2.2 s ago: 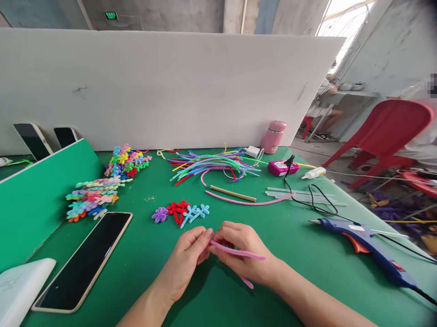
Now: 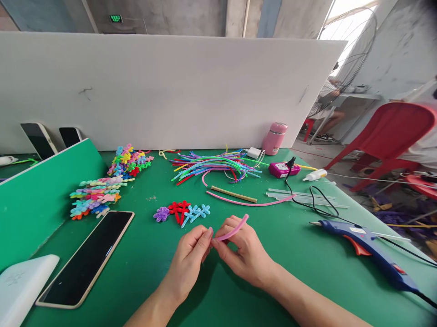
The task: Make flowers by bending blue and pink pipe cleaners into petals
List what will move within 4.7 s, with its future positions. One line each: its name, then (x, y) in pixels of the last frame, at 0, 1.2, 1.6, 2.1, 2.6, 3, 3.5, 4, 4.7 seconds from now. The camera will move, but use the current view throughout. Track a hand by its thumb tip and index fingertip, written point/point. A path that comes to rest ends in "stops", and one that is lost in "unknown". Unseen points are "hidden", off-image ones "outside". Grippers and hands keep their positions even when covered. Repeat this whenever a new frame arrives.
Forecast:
pink pipe cleaner: (219, 239) (213, 240) (212, 240) (224, 247) (224, 245) (215, 238) (208, 235) (213, 241) (222, 240)
left hand: (211, 231)/(207, 252) (207, 227)/(200, 245) (208, 226)/(198, 245) (213, 233)/(204, 250) (213, 231)/(212, 251) (210, 228)/(206, 247) (202, 224)/(194, 244) (208, 228)/(198, 248) (213, 230)/(208, 252)
right hand: (215, 241)/(215, 249) (214, 231)/(214, 249) (213, 243)/(213, 234) (213, 244)/(218, 258) (215, 234)/(223, 253) (215, 228)/(215, 247) (214, 245)/(211, 246) (213, 240)/(210, 233) (215, 239)/(217, 257)

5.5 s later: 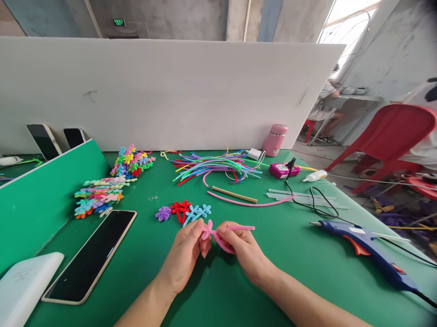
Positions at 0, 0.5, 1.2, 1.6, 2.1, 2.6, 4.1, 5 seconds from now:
pink pipe cleaner: (214, 233) (212, 236) (207, 235) (212, 244) (219, 242) (220, 238) (212, 232) (218, 238)
left hand: (203, 221)/(204, 242) (207, 225)/(200, 243) (201, 220)/(194, 238) (209, 227)/(199, 244) (214, 230)/(204, 247) (215, 229)/(214, 251) (214, 230)/(212, 243) (219, 236)/(219, 247)
right hand: (219, 226)/(223, 242) (218, 225)/(218, 247) (217, 240)/(210, 235) (213, 243)/(206, 234) (214, 242)/(216, 249) (216, 230)/(223, 249) (226, 217)/(220, 220) (220, 222)/(222, 236)

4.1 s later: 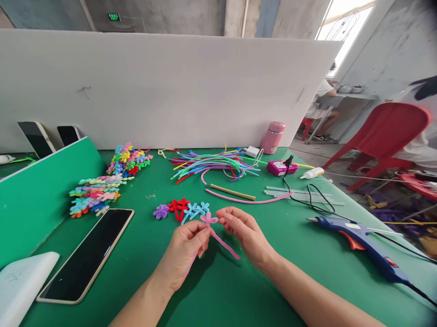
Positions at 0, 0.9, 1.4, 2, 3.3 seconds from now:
pink pipe cleaner: (210, 229) (216, 235) (215, 242) stops
left hand: (212, 227)/(210, 240) (217, 233)/(217, 244) (214, 231)/(212, 245) (206, 221)/(212, 238) (220, 232)/(214, 247)
right hand: (224, 214)/(218, 217) (218, 219)/(220, 233) (216, 226)/(223, 238) (218, 221)/(224, 233) (215, 226)/(218, 235)

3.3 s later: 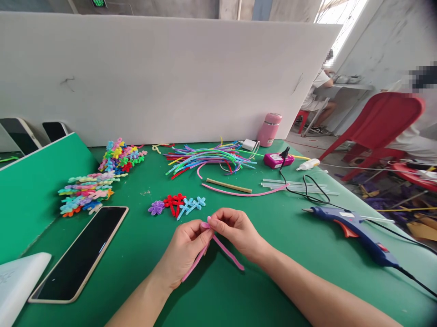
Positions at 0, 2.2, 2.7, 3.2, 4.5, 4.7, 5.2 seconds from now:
pink pipe cleaner: (212, 234) (196, 228) (198, 225) (200, 225) (211, 239) (214, 228) (222, 234)
left hand: (215, 226)/(210, 241) (197, 221)/(193, 232) (200, 218)/(195, 230) (203, 219)/(199, 230) (214, 226)/(217, 237) (214, 225)/(219, 235) (223, 234)/(223, 250)

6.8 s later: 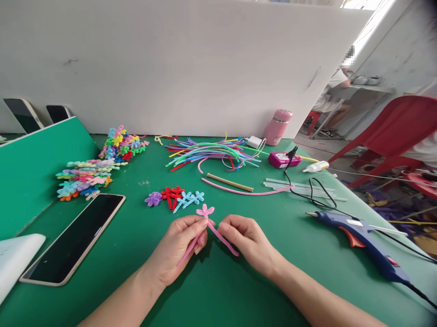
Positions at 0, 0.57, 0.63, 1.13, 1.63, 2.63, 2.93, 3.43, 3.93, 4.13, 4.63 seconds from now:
pink pipe cleaner: (207, 222) (208, 225) (208, 225) (199, 220) (199, 219) (204, 225) (204, 226) (204, 231) (205, 232) (203, 231) (203, 236)
left hand: (209, 220)/(211, 233) (211, 221)/(214, 228) (213, 221)/(216, 228) (203, 216)/(206, 220) (203, 213)/(207, 219) (209, 220)/(209, 229) (209, 220)/(206, 229) (209, 221)/(209, 227) (211, 222)/(209, 229) (209, 221)/(207, 226) (210, 222)/(206, 233)
right hand: (219, 224)/(222, 240) (218, 237)/(224, 249) (217, 238)/(223, 251) unknown

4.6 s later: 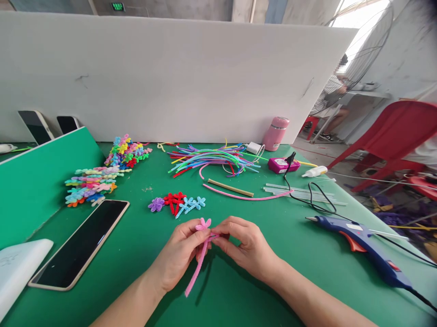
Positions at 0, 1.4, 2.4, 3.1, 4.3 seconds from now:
right hand: (215, 239)/(209, 238) (217, 237)/(210, 234) (218, 235)/(210, 233) (218, 235)/(210, 228) (219, 238)/(213, 236)

